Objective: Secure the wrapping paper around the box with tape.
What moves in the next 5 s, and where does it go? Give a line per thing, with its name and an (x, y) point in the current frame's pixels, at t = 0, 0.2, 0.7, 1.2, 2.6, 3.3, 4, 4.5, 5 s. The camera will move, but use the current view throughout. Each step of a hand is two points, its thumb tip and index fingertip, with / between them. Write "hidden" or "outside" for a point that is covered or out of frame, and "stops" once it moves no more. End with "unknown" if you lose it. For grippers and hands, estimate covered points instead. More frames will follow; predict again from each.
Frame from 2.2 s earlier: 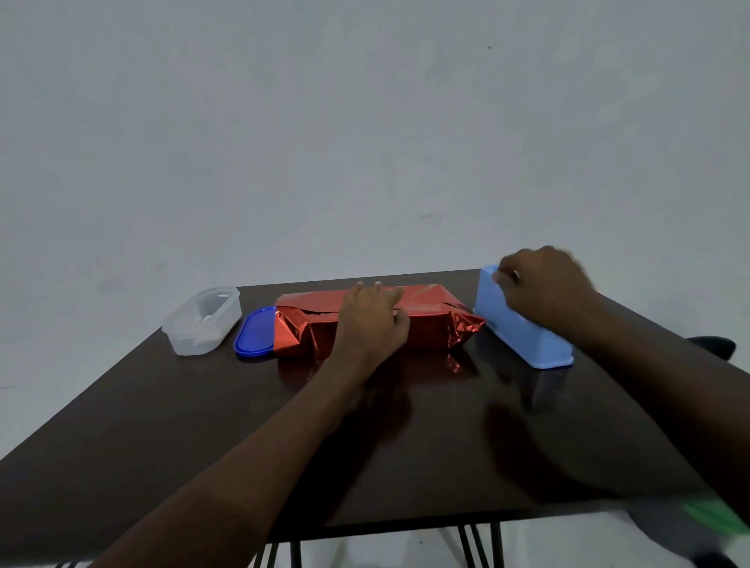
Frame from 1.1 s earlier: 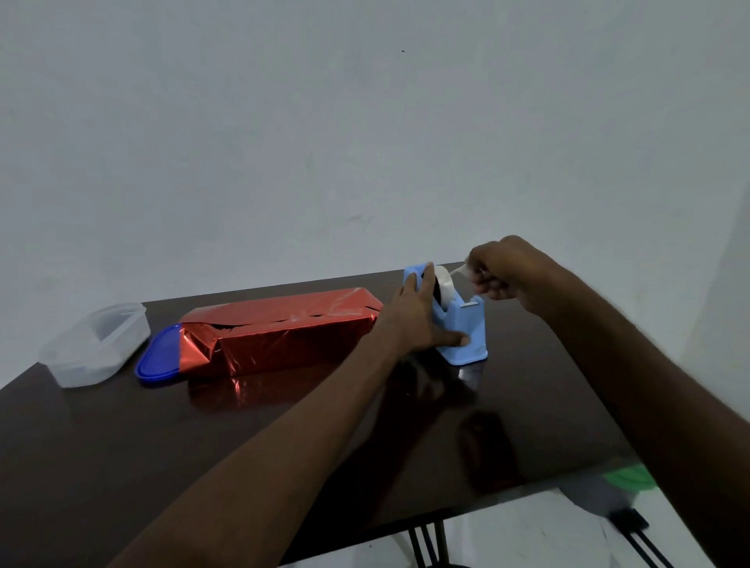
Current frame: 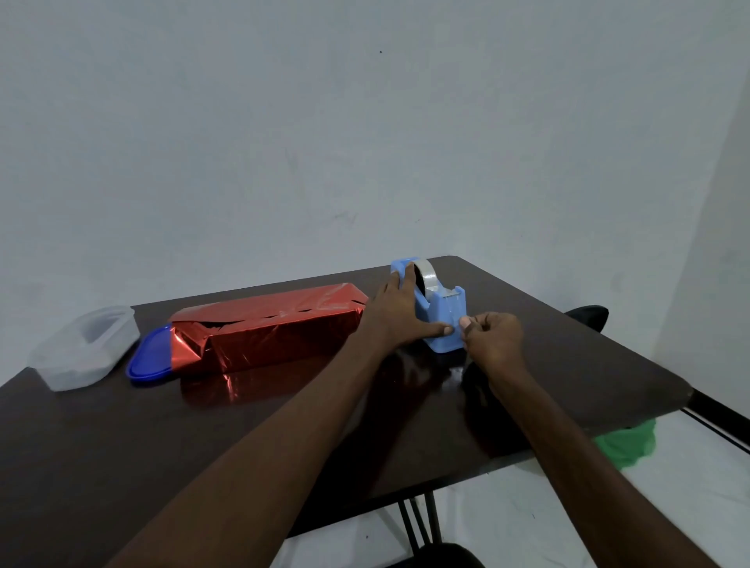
box wrapped in red foil paper: (271, 329) (271, 329) (271, 327) (249, 331) (239, 336) (243, 333) (233, 334) (240, 332) (241, 332)
strip of clear tape: (459, 313) (460, 321) (368, 295) (289, 285) (230, 318) (243, 324) (243, 324) hidden hidden
left hand: (452, 328)/(409, 261) (450, 327)/(409, 262) (321, 305)/(316, 300) (287, 325)/(286, 315) (218, 340)/(221, 313) (216, 338)/(219, 314) (218, 338)/(219, 320) (249, 342)/(249, 321) (244, 284)/(238, 300)
right hand: (464, 318)/(462, 335) (467, 324)/(466, 338) (377, 304)/(379, 317) (292, 283)/(299, 297) (229, 321)/(260, 312) (262, 318)/(304, 298) (270, 328)/(257, 313) (278, 330)/(267, 319) (300, 299)/(305, 316)

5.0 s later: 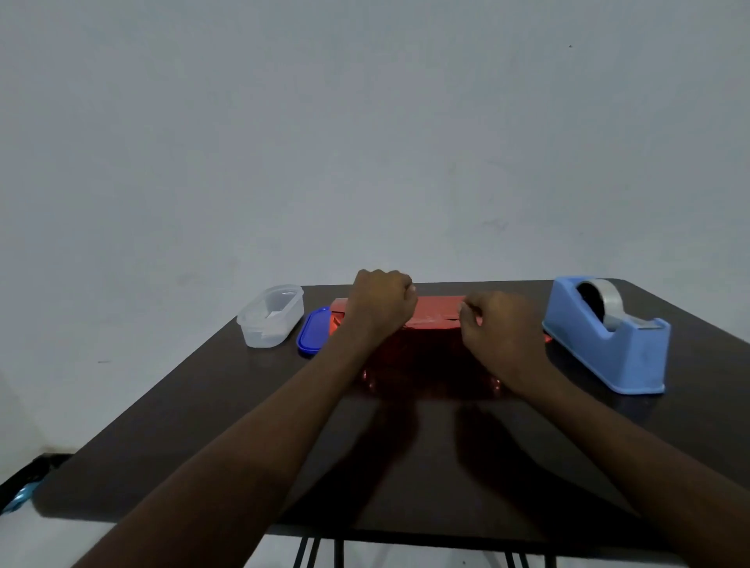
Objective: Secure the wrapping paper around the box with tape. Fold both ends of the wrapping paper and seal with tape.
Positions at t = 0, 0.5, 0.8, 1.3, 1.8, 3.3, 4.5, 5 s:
box wrapped in red foil paper: (429, 329) (447, 341) (451, 294) (445, 251) (453, 279) (450, 279) (466, 280) (462, 284)
left hand: (410, 282)/(401, 296) (424, 295)/(409, 312) (425, 260)/(410, 249) (420, 274)/(412, 225) (436, 180)/(414, 188) (517, 167)/(474, 186) (401, 214)/(402, 212) (435, 213)/(438, 215)
right hand: (466, 305)/(468, 322) (473, 301)/(485, 320) (468, 259)/(476, 259) (471, 250)/(470, 210) (476, 255)/(471, 222) (474, 256)/(474, 222) (492, 252)/(486, 224) (479, 244)/(488, 213)

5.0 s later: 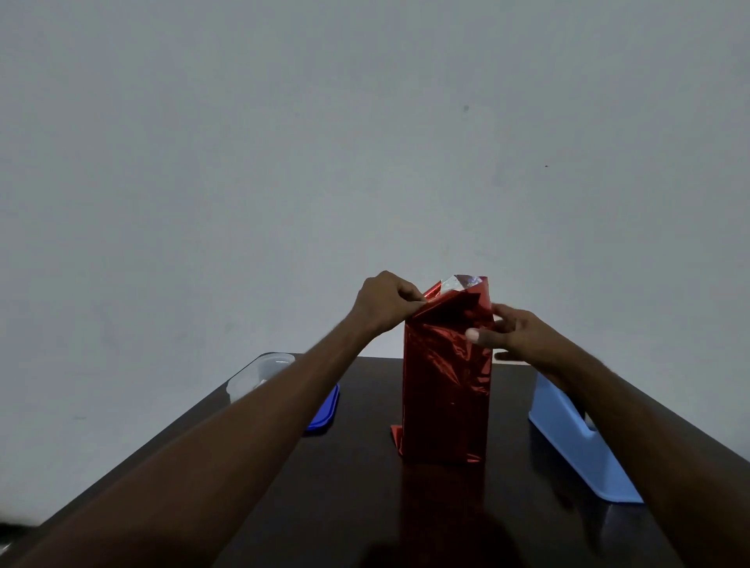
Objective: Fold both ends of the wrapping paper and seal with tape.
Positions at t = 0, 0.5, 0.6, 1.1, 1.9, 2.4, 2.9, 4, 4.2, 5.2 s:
box wrapped in red foil paper: (446, 372) (445, 378) (446, 379) (445, 380) (448, 382) (452, 382) (466, 383) (485, 382) stops
strip of clear tape: hidden hidden hidden hidden hidden hidden hidden (613, 401) (625, 412) (632, 442)
left hand: (424, 303)/(426, 304) (429, 306)/(428, 303) (430, 308)/(429, 300) (430, 304)/(435, 305) (441, 315)/(441, 308) (440, 315)/(442, 307) (458, 317)/(455, 310) (480, 316)/(476, 308) stops
right hand: (461, 338)/(472, 306) (457, 312)/(449, 309) (457, 323)/(452, 319) (454, 342)/(453, 335) (456, 283)/(446, 293) (480, 309)/(478, 307) (567, 353)/(577, 352) (622, 404)/(630, 398) (638, 420)/(651, 414) (636, 448)/(641, 457)

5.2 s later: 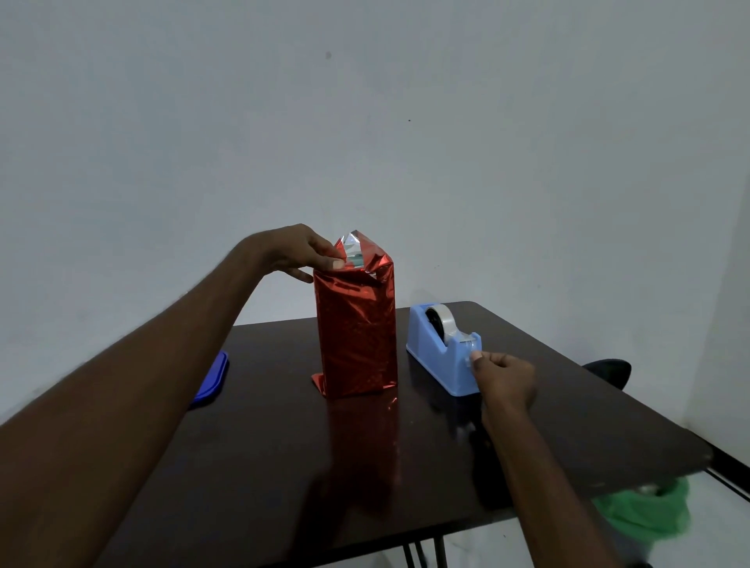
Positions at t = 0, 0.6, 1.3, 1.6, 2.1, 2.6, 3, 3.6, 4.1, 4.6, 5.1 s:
box wrapped in red foil paper: (356, 323) (357, 323) (357, 324) (357, 324) (358, 322) (357, 322) (355, 323) (343, 317) (341, 318) (334, 320) (334, 320)
strip of clear tape: (470, 348) (404, 283) (349, 258) (352, 262) hidden hidden hidden hidden hidden hidden hidden
left hand: (343, 265)/(345, 258) (342, 266)/(344, 259) (342, 265)/(341, 258) (341, 266)/(340, 259) (342, 264)/(342, 256) (341, 264)/(343, 257) (342, 263)/(339, 260) (300, 231)/(307, 228) (310, 245)/(314, 237) (323, 242)/(317, 235) (304, 204)/(303, 208)
right hand: (473, 353)/(475, 358) (410, 282)/(411, 288) (350, 252)/(360, 240) (355, 249)/(361, 236) (342, 255)/(369, 263) (342, 255)/(366, 268) (363, 247)/(369, 255) (326, 277)/(344, 260) (324, 284)/(343, 261) (368, 275)/(354, 260) (363, 236)/(352, 259)

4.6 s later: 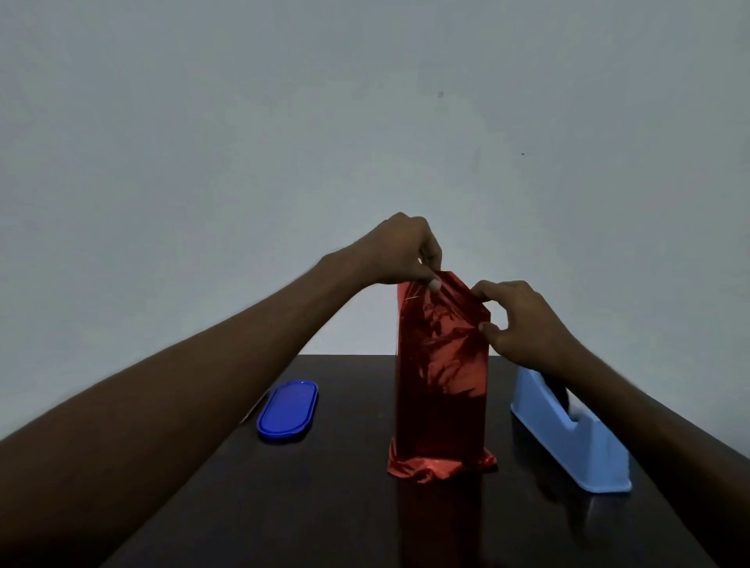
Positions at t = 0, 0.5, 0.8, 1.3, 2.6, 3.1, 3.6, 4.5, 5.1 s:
left hand: (438, 288)/(431, 279) (423, 247)/(421, 252) (382, 300)/(382, 302) (409, 302)/(410, 303) (409, 304)/(415, 302) (425, 303)/(419, 302) (424, 307)/(423, 303) (437, 308)/(438, 303) (443, 313)/(443, 304)
right hand: (483, 326)/(468, 309) (483, 284)/(468, 308) (456, 286)/(459, 307) (455, 302)/(465, 316) (446, 335)/(450, 330) (445, 340)/(449, 331) (467, 294)/(468, 261) (458, 295)/(455, 284) (463, 305)/(443, 305)

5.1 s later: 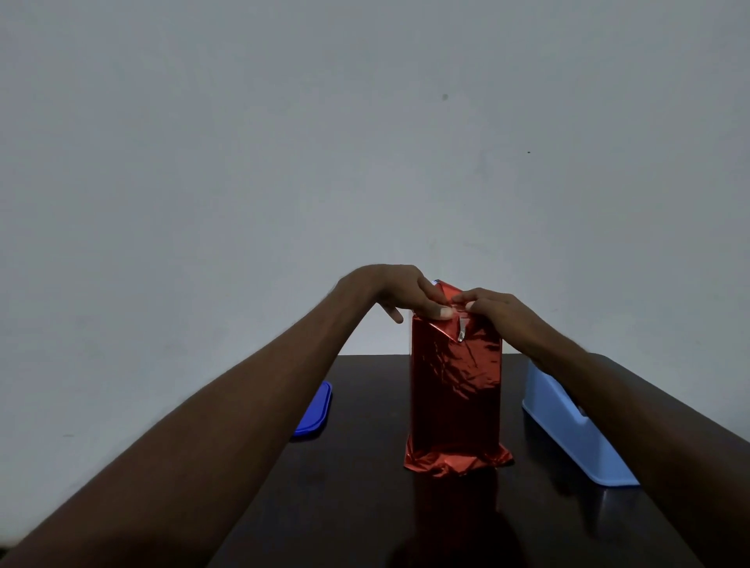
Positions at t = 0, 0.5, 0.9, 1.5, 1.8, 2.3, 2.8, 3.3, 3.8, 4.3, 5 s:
box wrapped in red foil paper: (456, 383) (455, 382) (455, 381) (478, 382) stops
strip of clear tape: hidden hidden hidden hidden hidden (617, 381) (619, 398) (626, 424) (621, 437) (519, 304) (475, 311)
left hand: (452, 311)/(451, 302) (449, 313)/(437, 291) (451, 314)/(447, 303) (473, 317)/(469, 307) (476, 318)/(473, 306) (475, 316)/(477, 305) (475, 317)/(473, 304) (474, 316)/(475, 304) (477, 319)/(475, 305) (472, 318)/(472, 304) (471, 319)/(469, 302)
right hand: (471, 303)/(451, 304) (468, 304)/(450, 304) (485, 293)/(472, 286) (622, 403)/(631, 394) (622, 409)/(629, 416) (635, 382)/(640, 387) (635, 420)/(631, 412) (625, 427)/(634, 435) (624, 444)/(629, 447) (523, 307)/(525, 307) (480, 301)/(493, 299)

